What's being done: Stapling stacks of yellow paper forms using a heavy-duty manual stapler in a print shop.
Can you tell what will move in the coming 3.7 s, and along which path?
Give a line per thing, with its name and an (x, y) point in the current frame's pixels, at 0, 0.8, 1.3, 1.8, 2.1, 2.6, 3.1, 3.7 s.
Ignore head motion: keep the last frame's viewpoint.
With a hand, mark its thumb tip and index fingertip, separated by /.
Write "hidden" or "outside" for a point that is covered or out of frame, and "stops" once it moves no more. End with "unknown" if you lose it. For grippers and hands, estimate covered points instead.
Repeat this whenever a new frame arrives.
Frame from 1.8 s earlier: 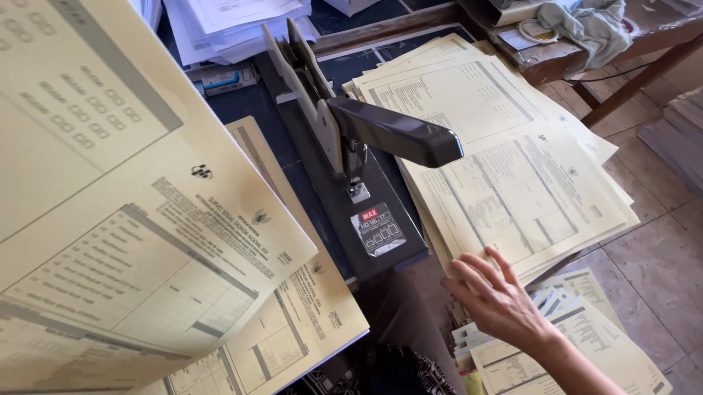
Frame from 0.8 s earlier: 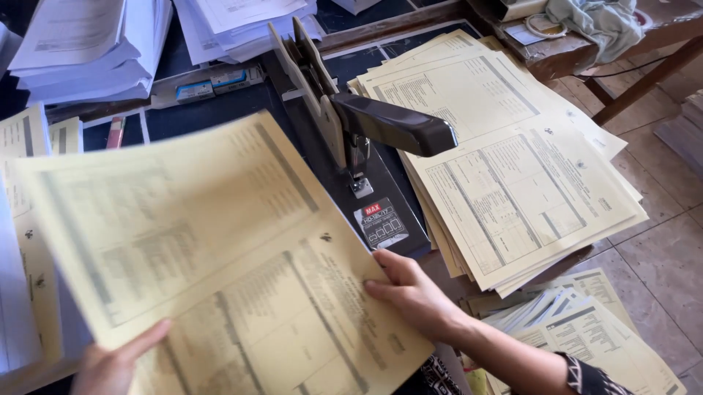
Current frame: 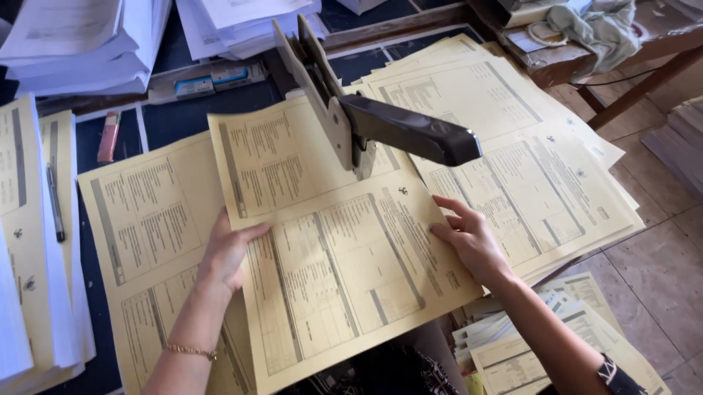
yellow form booklet: (335, 219) (319, 218) (304, 221) (318, 222) (321, 228) (395, 199) (393, 198) (387, 198)
heavy-duty stapler with black lever: (371, 126) (371, 126) (357, 143) (371, 126) (371, 126) (371, 126) (371, 126) (361, 129)
left hand: (269, 230)/(238, 205) (266, 232)/(268, 202) (259, 231)/(255, 197) (258, 231)/(253, 192) (250, 238)/(212, 193) (326, 198)/(292, 175) (317, 190)/(287, 172) (315, 195)/(290, 171)
right hand: (433, 228)/(432, 197) (422, 84)/(419, 92) (377, 216)/(373, 152) (423, 160)/(409, 147) (418, 236)/(418, 194) (503, 208)/(493, 178) (493, 134)/(480, 127) (385, 204)/(368, 133)

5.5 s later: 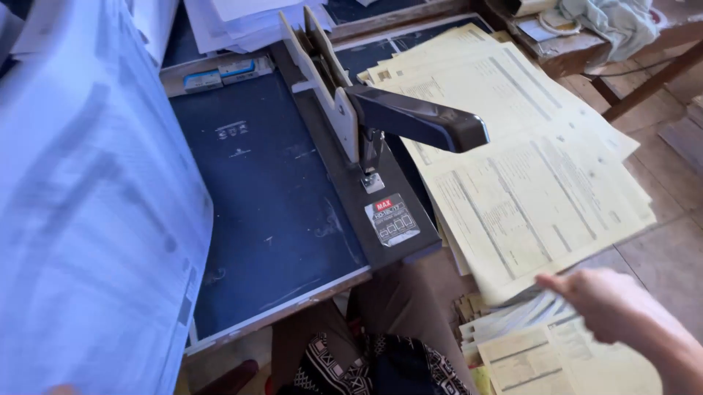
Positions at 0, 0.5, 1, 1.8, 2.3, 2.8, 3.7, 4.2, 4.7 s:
yellow form booklet: (516, 165) (493, 163) stops
yellow form booklet: hidden (288, 265) (138, 202) (127, 209) (119, 217) (138, 226) (313, 250) (346, 202) (342, 200)
right hand: (535, 278)/(565, 307) (329, 223)/(307, 212) (255, 122)/(265, 26) (257, 129)/(257, 89) (267, 136)/(268, 95) (276, 176)/(273, 136) (405, 245)/(400, 207) (418, 188)/(417, 160) (414, 183)/(413, 162)

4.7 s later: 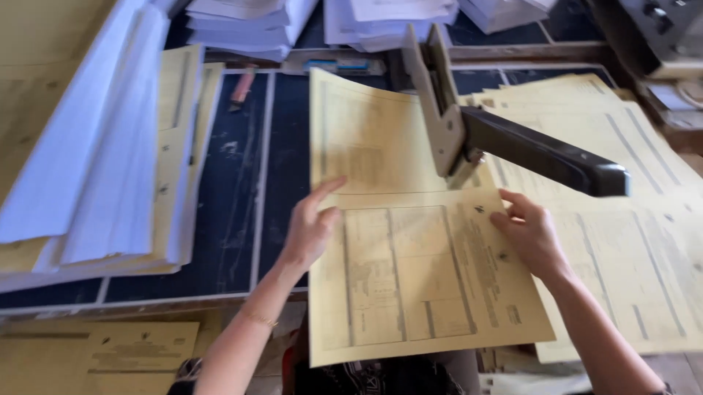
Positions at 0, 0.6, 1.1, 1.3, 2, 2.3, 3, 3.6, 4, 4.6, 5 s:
yellow form booklet: (412, 208) (268, 192) (250, 176) (260, 172) (319, 138) (319, 142) (314, 159) (321, 152) (321, 148) (321, 158) (377, 153)
thick stack of yellow forms: (44, 93) hidden hidden hidden outside outside outside outside outside outside (6, 127)
left hand: (333, 214)/(347, 181) (176, 234)/(98, 167) (127, 214)/(63, 185) (160, 210)/(131, 172) (37, 148)/outside (52, 157)/outside (46, 142)/outside (32, 164)/(42, 116) outside outside (132, 172)/(137, 179)
right hand: (495, 214)/(499, 193) (407, 226)/(401, 212) (414, 162)/(424, 129) (407, 162)/(413, 124) (441, 143)/(440, 125) (450, 146)/(447, 127) (442, 162)/(444, 141) (442, 164)/(442, 150) (440, 165)/(440, 155) (441, 170)/(437, 149) (524, 177)/(529, 174)

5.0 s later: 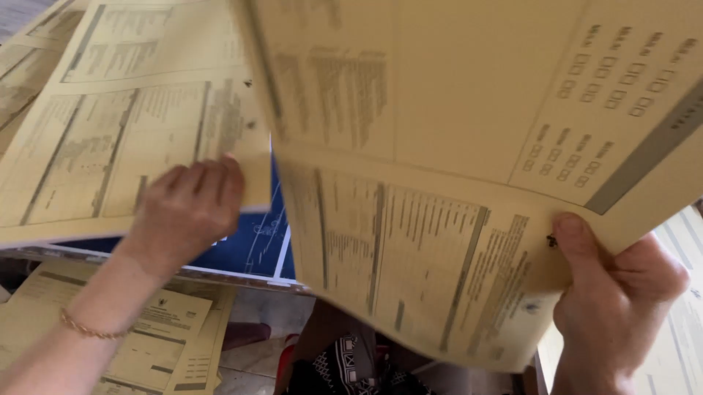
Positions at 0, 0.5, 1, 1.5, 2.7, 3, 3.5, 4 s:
yellow form booklet: (428, 176) (480, 177) (521, 178) (396, 159) (321, 136) (306, 165) (403, 250) (422, 242)
thick stack of yellow forms: (143, 110) (320, 200) (305, 193) (367, 184) stops
left hand: (226, 159)/(227, 165) (375, 284)/(386, 277) (361, 297)/(356, 300) (268, 168)/(265, 129) (246, 184)/(239, 218) (249, 190)/(231, 189) (348, 240)/(328, 236) (365, 234)/(347, 223)

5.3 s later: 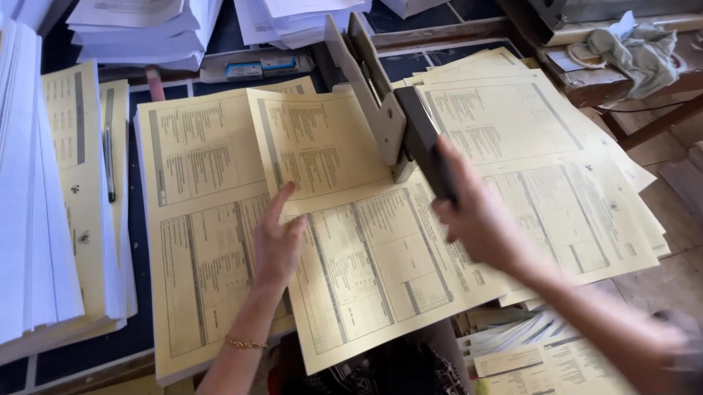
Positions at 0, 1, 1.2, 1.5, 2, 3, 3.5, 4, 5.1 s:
yellow form booklet: (362, 214) (391, 207) (438, 190) (434, 190) (432, 190) (436, 196) (441, 208) (531, 190) (563, 181)
heavy-duty stapler with black lever: (412, 132) (424, 119) stops
left hand: (300, 216)/(278, 175) (327, 215)/(278, 175) (365, 197)/(333, 152) (365, 194)/(345, 152) (362, 198)/(338, 150) (335, 315)/(332, 255) (321, 303)/(317, 271) (373, 217)/(337, 196) (337, 199)/(328, 202)
right hand: (430, 213)/(432, 146) (482, 238)/(476, 213) (524, 224)/(523, 190) (530, 206)/(528, 178) (526, 115)/(512, 116) (505, 147)/(508, 128) (532, 203)/(533, 201) (636, 182)/(644, 168) (358, 241)/(343, 221)

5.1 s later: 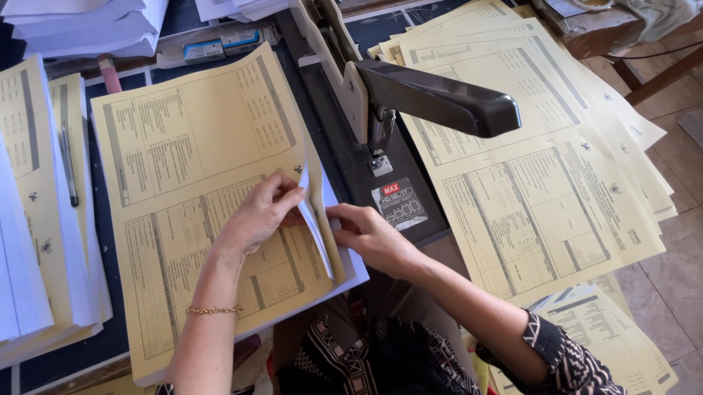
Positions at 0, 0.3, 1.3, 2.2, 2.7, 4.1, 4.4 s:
yellow form booklet: (214, 197) (214, 198) (110, 194) (360, 205) (346, 201) (337, 194) (356, 199)
left hand: (308, 189)/(301, 193) (308, 195)/(304, 196) outside (286, 205)/(261, 192) (269, 202)/(264, 154) (262, 198)/(206, 151) (272, 205)/(222, 166)
right hand: (332, 233)/(316, 212) (334, 193)/(328, 176) (296, 146)/(282, 108) (428, 176)/(427, 143) (421, 164)/(420, 130) (449, 163)/(444, 152) (454, 206)/(452, 159)

